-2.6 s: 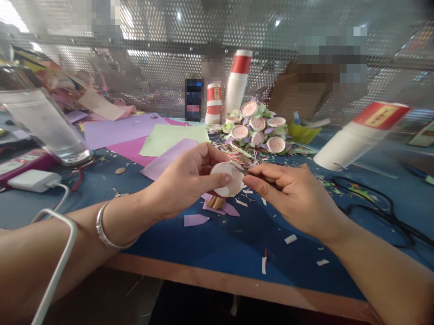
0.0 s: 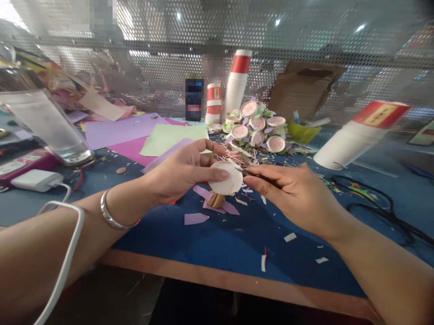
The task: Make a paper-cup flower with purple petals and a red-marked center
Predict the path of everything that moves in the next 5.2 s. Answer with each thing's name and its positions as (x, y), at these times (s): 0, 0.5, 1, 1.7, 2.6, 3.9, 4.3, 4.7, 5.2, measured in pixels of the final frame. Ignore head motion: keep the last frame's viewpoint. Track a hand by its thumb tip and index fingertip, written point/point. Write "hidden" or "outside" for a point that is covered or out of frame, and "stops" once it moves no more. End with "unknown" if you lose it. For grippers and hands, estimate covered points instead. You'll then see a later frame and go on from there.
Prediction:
white round paper disc: (226, 179) (227, 181) (228, 185) (228, 184) (230, 185) (229, 190) stops
small dark red snips: (256, 176) (258, 178) (261, 181) (260, 178) (262, 180) (263, 184) stops
left hand: (233, 174)/(224, 156) (235, 175)/(222, 158) (236, 181)/(222, 162) (232, 176)/(221, 160) (235, 178)/(224, 160) (235, 184)/(225, 166) stops
right hand: (244, 179)/(239, 182) (247, 181)/(239, 183) (248, 183)/(242, 187) (246, 181)/(235, 167) (250, 181)/(235, 174) (250, 186)/(237, 177) (249, 186)/(236, 179) (250, 185)/(236, 176) (247, 186)/(237, 186)

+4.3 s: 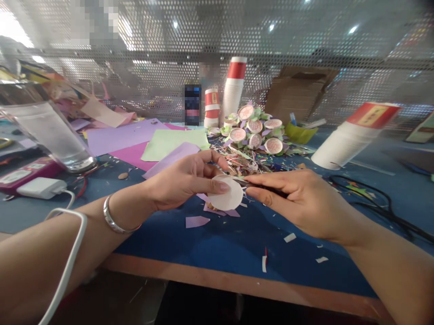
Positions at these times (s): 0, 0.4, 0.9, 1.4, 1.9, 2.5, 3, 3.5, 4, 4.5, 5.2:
white round paper disc: (226, 193) (227, 193) (226, 194) (222, 196) (223, 195) (223, 187) (225, 202) (210, 218) (216, 185) (222, 176) (233, 189)
shallow white paper cup base: hidden hidden hidden hidden hidden hidden hidden hidden hidden (221, 172) (232, 183)
small dark red snips: (260, 187) (260, 187) (260, 186) (259, 189) (260, 189) (258, 180) (261, 185) (261, 198) (270, 168) (268, 165) (260, 178)
left hand: (232, 188)/(225, 171) (234, 188)/(225, 170) (231, 187)/(225, 169) (229, 193)/(228, 170) (228, 191)/(228, 171) (230, 185)/(226, 166) (238, 193)/(234, 186) (224, 211)/(226, 199) (227, 174)/(222, 172) (227, 173)/(224, 163) (238, 186)/(226, 184)
right hand: (247, 188)/(235, 182) (248, 187)/(235, 178) (246, 188)/(236, 188) (242, 194)/(244, 205) (243, 192)/(243, 202) (248, 185)/(245, 194) (237, 194)/(245, 198) (240, 207)/(251, 217) (249, 168)/(257, 180) (242, 168)/(253, 174) (237, 185)/(238, 185)

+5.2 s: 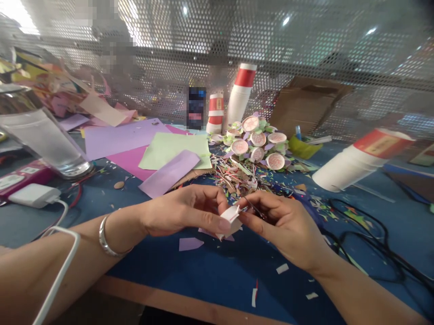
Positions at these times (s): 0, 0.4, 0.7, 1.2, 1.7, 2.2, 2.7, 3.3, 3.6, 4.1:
shallow white paper cup base: (230, 216) (221, 192) (221, 191) (221, 192) (224, 194) (221, 205) (227, 210) (233, 214) (224, 196) (227, 201)
small dark red snips: (259, 212) (259, 210) (256, 215) (257, 215) (258, 218) (267, 209) (264, 218) (272, 213) (267, 213) (260, 217)
left hand: (235, 228)/(224, 218) (224, 209)/(213, 203) (223, 209)/(215, 204) (222, 207)/(216, 205) (217, 207)/(220, 206) (236, 207)/(223, 206) (237, 212)/(231, 223) (244, 227)/(237, 217) (232, 210)/(226, 190) (234, 218)/(228, 200)
right hand: (234, 218)/(235, 214) (241, 212)/(238, 205) (238, 213)/(237, 219) (239, 213)/(246, 233) (240, 217)/(246, 233) (245, 208)/(248, 213) (239, 215)/(236, 216) (247, 211)/(247, 215) (245, 214)/(244, 208) (240, 217)/(241, 211)

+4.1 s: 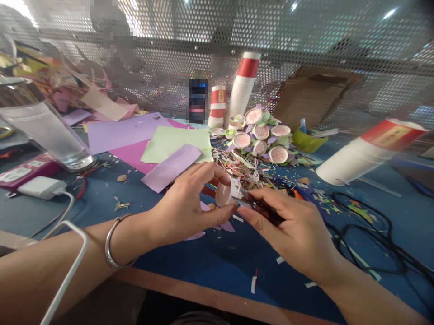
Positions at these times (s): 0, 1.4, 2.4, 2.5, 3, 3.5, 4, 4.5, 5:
white round paper disc: hidden hidden (231, 223) (230, 225) (231, 227) (229, 220) (239, 224) (231, 208) (213, 182)
shallow white paper cup base: (228, 192) (232, 205) hidden hidden hidden hidden (236, 232) (230, 214) (211, 183)
small dark red snips: (260, 208) (274, 196) (262, 213) (260, 213) (258, 213) (259, 212) (265, 207) (264, 205) (252, 220)
left hand: (234, 208)/(228, 192) (240, 217)/(223, 188) (248, 203)/(239, 213) (253, 210)/(236, 215) (241, 206)/(231, 217) (240, 201)/(232, 214) (247, 242)/(251, 215) (240, 231)/(241, 189) (221, 199)/(215, 168)
right hand: (240, 208)/(242, 202) (256, 194)/(259, 201) (240, 205)/(244, 207) (235, 210)/(241, 209) (240, 208)/(247, 217) (240, 205)/(244, 210) (247, 204)/(252, 207) (247, 200)/(253, 206) (241, 224)/(248, 219)

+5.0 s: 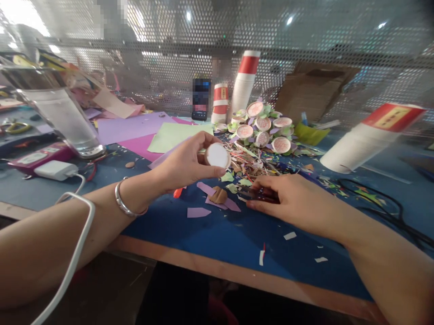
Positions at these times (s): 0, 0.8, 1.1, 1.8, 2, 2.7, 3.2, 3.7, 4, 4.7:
white round paper disc: (218, 158) (244, 175) (242, 197) (238, 218) (238, 218) (238, 218) (236, 205) (228, 181) (236, 189) (239, 189)
shallow white paper cup base: (217, 156) (229, 167) (216, 165) (208, 167) stops
purple paper petal strip with brown tape loop: (218, 196) (218, 196) (218, 196) (217, 186) (222, 169) (254, 157) (253, 158) (244, 173) (238, 181) (239, 177)
left hand: (226, 174)/(220, 149) (233, 187)/(233, 159) (215, 178)/(217, 159) (217, 194)/(216, 187) (226, 180)/(223, 168) (261, 251)/(232, 203) (238, 218)/(233, 192) (226, 188)/(232, 128) (230, 193)/(250, 147) (232, 195)/(251, 160)
right hand: (246, 202)/(253, 200) (250, 177)/(254, 187) (250, 195)/(266, 207) (240, 194)/(256, 208) (243, 180)/(248, 185) (262, 159)/(267, 168) (264, 161)/(269, 169) (253, 173)/(261, 180) (241, 182)/(251, 189) (244, 179)/(251, 186)

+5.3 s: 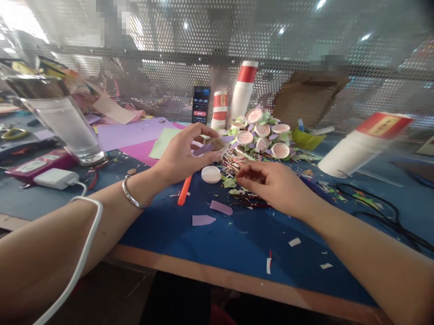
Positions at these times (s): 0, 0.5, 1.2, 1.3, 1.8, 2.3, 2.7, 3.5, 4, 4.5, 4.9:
white round paper disc: (217, 150) (210, 145) (211, 149) (210, 147) (230, 186) hidden hidden hidden hidden hidden hidden
shallow white paper cup base: (211, 174) (206, 180) (214, 179) (218, 174) (245, 169) (239, 184) (239, 184) (239, 186) (240, 185) (235, 169) (236, 166)
purple paper petal strip with brown tape loop: (215, 144) (207, 140) (208, 144) (207, 143) (227, 177) (221, 184) (221, 184) (221, 181) (222, 180) hidden hidden
left hand: (221, 154)/(217, 138) (214, 149)/(208, 129) (214, 152)/(208, 131) (214, 151)/(207, 129) (232, 191)/(240, 144) (232, 197)/(240, 145) (231, 199)/(241, 146) (230, 199)/(242, 151) (238, 196)/(247, 153) (237, 177)/(250, 162) (240, 173)/(243, 156)
right hand: (235, 180)/(238, 183) (209, 181)/(213, 184) (209, 183)/(213, 174) (214, 179)/(216, 169) (242, 178)/(240, 156) (239, 193)/(232, 172) (238, 195)/(231, 174) (238, 198)/(230, 174) (239, 197)/(229, 175) (241, 180)/(237, 158) (241, 179)/(238, 159)

